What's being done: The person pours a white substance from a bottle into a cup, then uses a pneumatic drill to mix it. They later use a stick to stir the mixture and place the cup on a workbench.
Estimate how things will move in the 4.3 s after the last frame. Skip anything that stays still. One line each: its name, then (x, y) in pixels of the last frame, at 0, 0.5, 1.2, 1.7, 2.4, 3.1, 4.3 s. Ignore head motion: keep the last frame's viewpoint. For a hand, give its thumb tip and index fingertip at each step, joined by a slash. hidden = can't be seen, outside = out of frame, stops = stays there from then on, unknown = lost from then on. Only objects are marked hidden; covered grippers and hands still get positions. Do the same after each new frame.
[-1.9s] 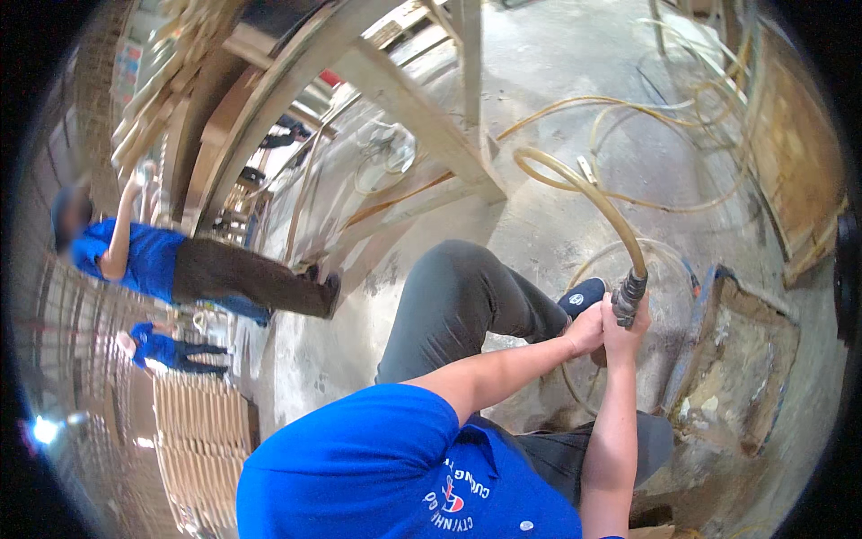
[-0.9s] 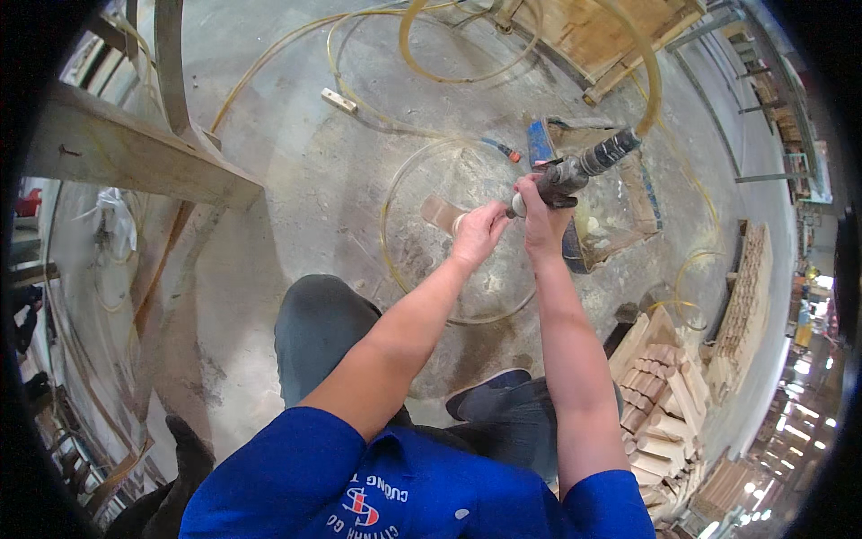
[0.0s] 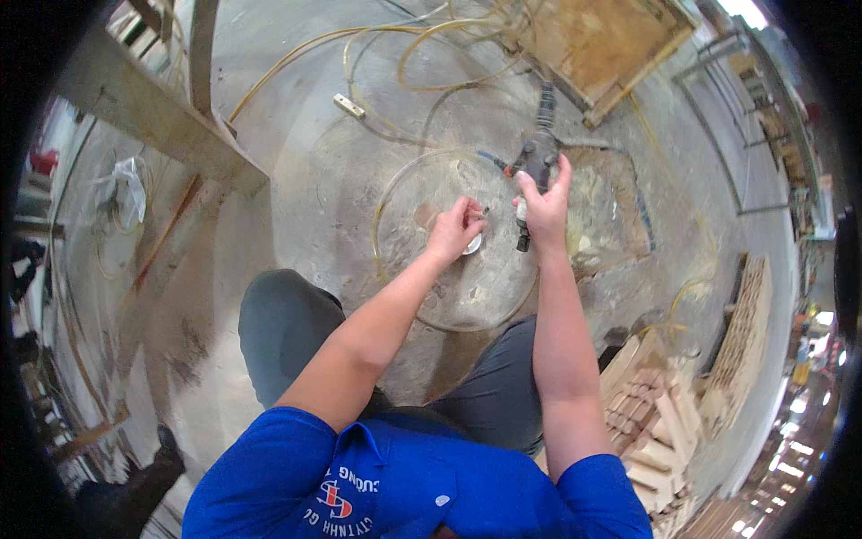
pneumatic drill with air hose: (535, 168) (509, 173) (498, 186) (498, 180) (503, 199) (505, 201) (504, 181)
left hand: (481, 219)/(474, 210) (475, 216)/(470, 210) (480, 217)/(474, 210) (483, 217)/(477, 209) (489, 215)/(484, 205) (486, 209)/(482, 199) (487, 207)/(485, 196)
right hand: (520, 167)/(551, 147) (501, 186)/(510, 175) (483, 218)/(489, 205) (490, 203)/(495, 198) (487, 200)/(490, 199) (489, 194)/(491, 193) (492, 206)/(494, 197)

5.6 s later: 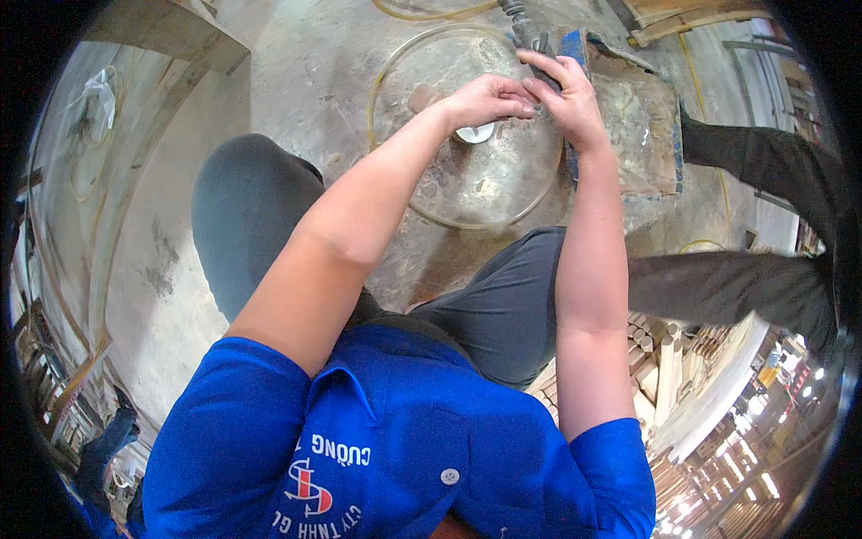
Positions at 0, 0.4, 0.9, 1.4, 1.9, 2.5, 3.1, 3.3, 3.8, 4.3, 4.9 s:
pneumatic drill with air hose: (539, 57) (581, 73) (552, 79) (558, 78) (557, 74) (566, 67) (642, 78) (631, 69) (613, 58) (604, 57) (606, 61)
thin metal stirring rod: (496, 120) (498, 113) (497, 112) (501, 115) (508, 113) (526, 87) (517, 79) (519, 79) (515, 83) (513, 86) (519, 91)
left hand: (533, 113)/(539, 107) (527, 103)/(530, 98) (527, 100)/(524, 98) (531, 108)/(531, 104) (535, 107)/(544, 99) (531, 90)/(540, 75) (526, 81)/(524, 73) (526, 82)/(522, 76) (528, 85)/(520, 81) (529, 89)/(521, 81) (542, 100)/(529, 85)
right hand: (534, 81)/(530, 62) (577, 92)/(568, 94) (551, 90)/(541, 101) (540, 95)/(540, 101) (552, 96)/(543, 94) (567, 97)/(564, 72) (623, 51)/(638, 57) (618, 47)/(630, 54) (590, 38)/(602, 39) (575, 40)/(583, 39) (574, 46)/(582, 45)

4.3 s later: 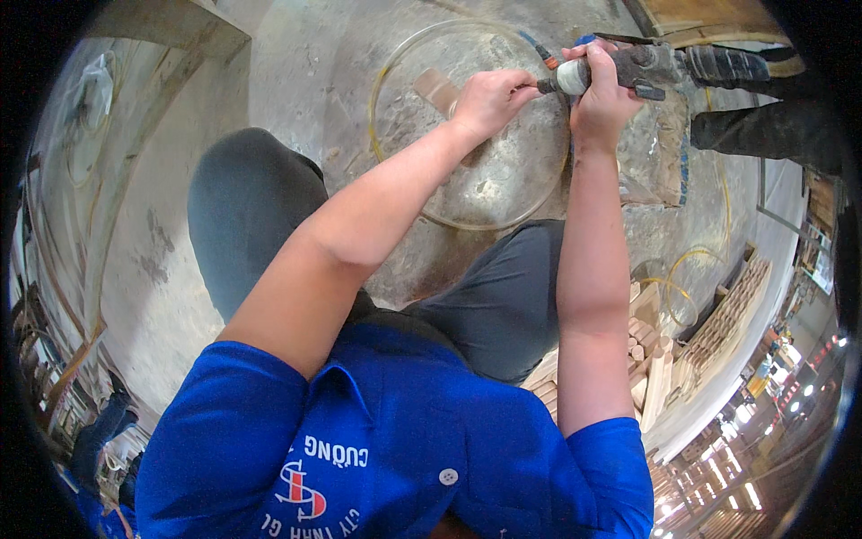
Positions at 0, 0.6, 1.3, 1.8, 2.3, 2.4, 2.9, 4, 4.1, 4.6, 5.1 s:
pneumatic drill with air hose: (622, 69) (624, 74) (599, 85) (606, 92) (665, 155) (671, 158) (717, 178) (710, 167) (708, 166) (700, 155) (711, 169)
cup of white paste with flat wooden handle: (458, 108) (458, 108) (458, 108) (458, 108) (494, 124) (493, 136) (512, 134) (498, 138) (498, 138) (491, 143) (487, 133)
thin metal stirring rod: (523, 89) (528, 94) (512, 103) (499, 109) (541, 132) (541, 138) (564, 133) (560, 141) (559, 141) (562, 145) (513, 97)
left hand: (539, 93)/(531, 84) (552, 105)/(539, 89) (528, 116)/(523, 99) (427, 89)/(401, 80) (459, 91)/(451, 93) (465, 85)/(462, 93) (463, 71)/(478, 77) (456, 77)/(472, 87) (456, 78)/(472, 88) (454, 88)/(474, 102) (454, 88)/(473, 96)
right hand: (593, 49)/(601, 48) (591, 55)/(600, 54) (565, 67)/(576, 65) (561, 75)/(577, 56) (663, 130)/(655, 124) (685, 144)/(667, 134) (753, 210)/(719, 148) (749, 202)/(708, 144) (749, 200)/(707, 143) (739, 182)/(698, 131) (745, 187)/(710, 133)

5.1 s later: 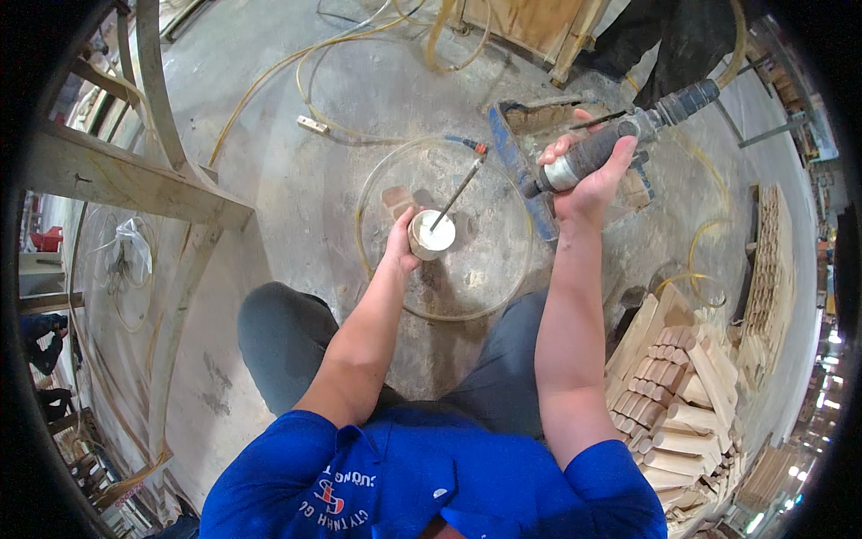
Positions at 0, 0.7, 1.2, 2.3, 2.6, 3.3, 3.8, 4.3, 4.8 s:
pneumatic drill with air hose: (595, 151) (542, 210) (526, 375) hidden hidden hidden hidden hidden hidden
cup of white paste with flat wooden handle: (431, 234) (412, 271) (257, 335) hidden hidden hidden hidden hidden hidden
thin metal stirring rod: (457, 194) (432, 256) (316, 273) hidden hidden hidden hidden hidden hidden
left hand: (410, 208)/(427, 208) (408, 247)/(430, 246) (282, 281)/(328, 269) unknown
right hand: (631, 138)/(576, 123) (547, 174)/(538, 181) (535, 331)/(520, 347) unknown

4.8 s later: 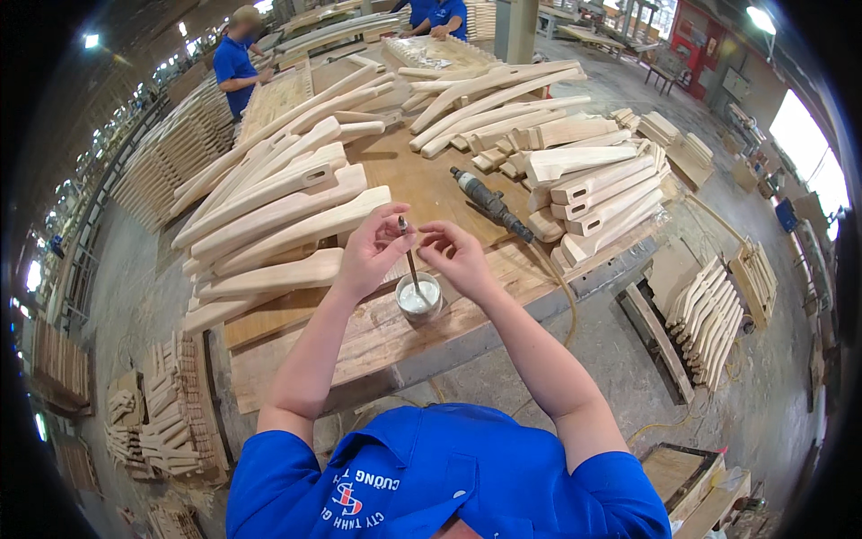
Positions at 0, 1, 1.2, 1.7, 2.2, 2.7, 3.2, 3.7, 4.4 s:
thin metal stirring rod: (409, 259) (435, 249) (443, 249) (420, 237) (397, 259) (387, 258) (384, 261) (407, 264) (400, 270)
left hand: (410, 238)/(409, 220) (433, 198)/(437, 204) (388, 154)/(400, 167) (383, 327)/(376, 329) (434, 345)/(429, 346) (376, 233)/(362, 249) (320, 247)/(317, 247) (389, 236)/(386, 227) (347, 398)/(335, 404)
right hand: (421, 251)/(424, 233) (428, 241)/(436, 242) (434, 243)/(441, 246) (412, 233)/(424, 237) (386, 247)/(390, 251) (373, 257)/(372, 252) (372, 258)/(385, 257) (398, 255)/(397, 260) (381, 260)/(397, 260)

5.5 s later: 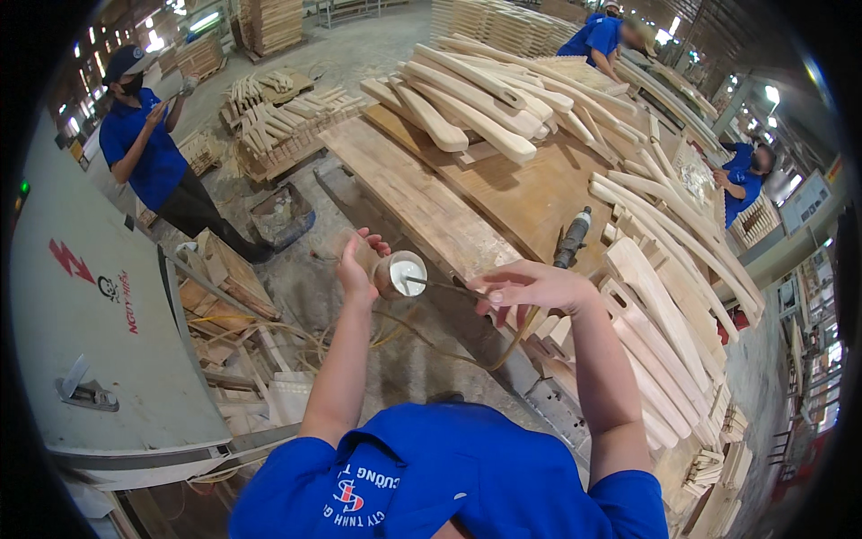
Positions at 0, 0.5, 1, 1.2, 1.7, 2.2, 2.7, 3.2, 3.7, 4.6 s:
cup of white paste with flat wooden handle: (401, 275) (329, 328) (344, 335) (349, 330) (351, 342) (360, 346) (362, 363) (365, 363) (373, 356) (359, 337)
thin metal stirring rod: (446, 286) (376, 345) (387, 359) (400, 360) (397, 371) (410, 379) (400, 385) (408, 380) (428, 374) (407, 378)
left hand: (351, 236)/(365, 230) (278, 299)/(293, 291) (288, 305)/(306, 296) (290, 306)/(308, 297) (291, 317)/(309, 312) (300, 299)/(320, 292) (312, 306)/(332, 301) (317, 303)/(337, 297) (320, 302)/(339, 296) (299, 309)/(313, 297)
right hand: (487, 300)/(474, 286) (408, 363)/(413, 353) (419, 393)/(421, 382) (427, 394)/(427, 382) (433, 406)/(425, 389) (450, 408)/(441, 392) (442, 409)/(432, 396) (453, 406)/(441, 393) (463, 408)/(455, 391) (432, 408)/(419, 401)

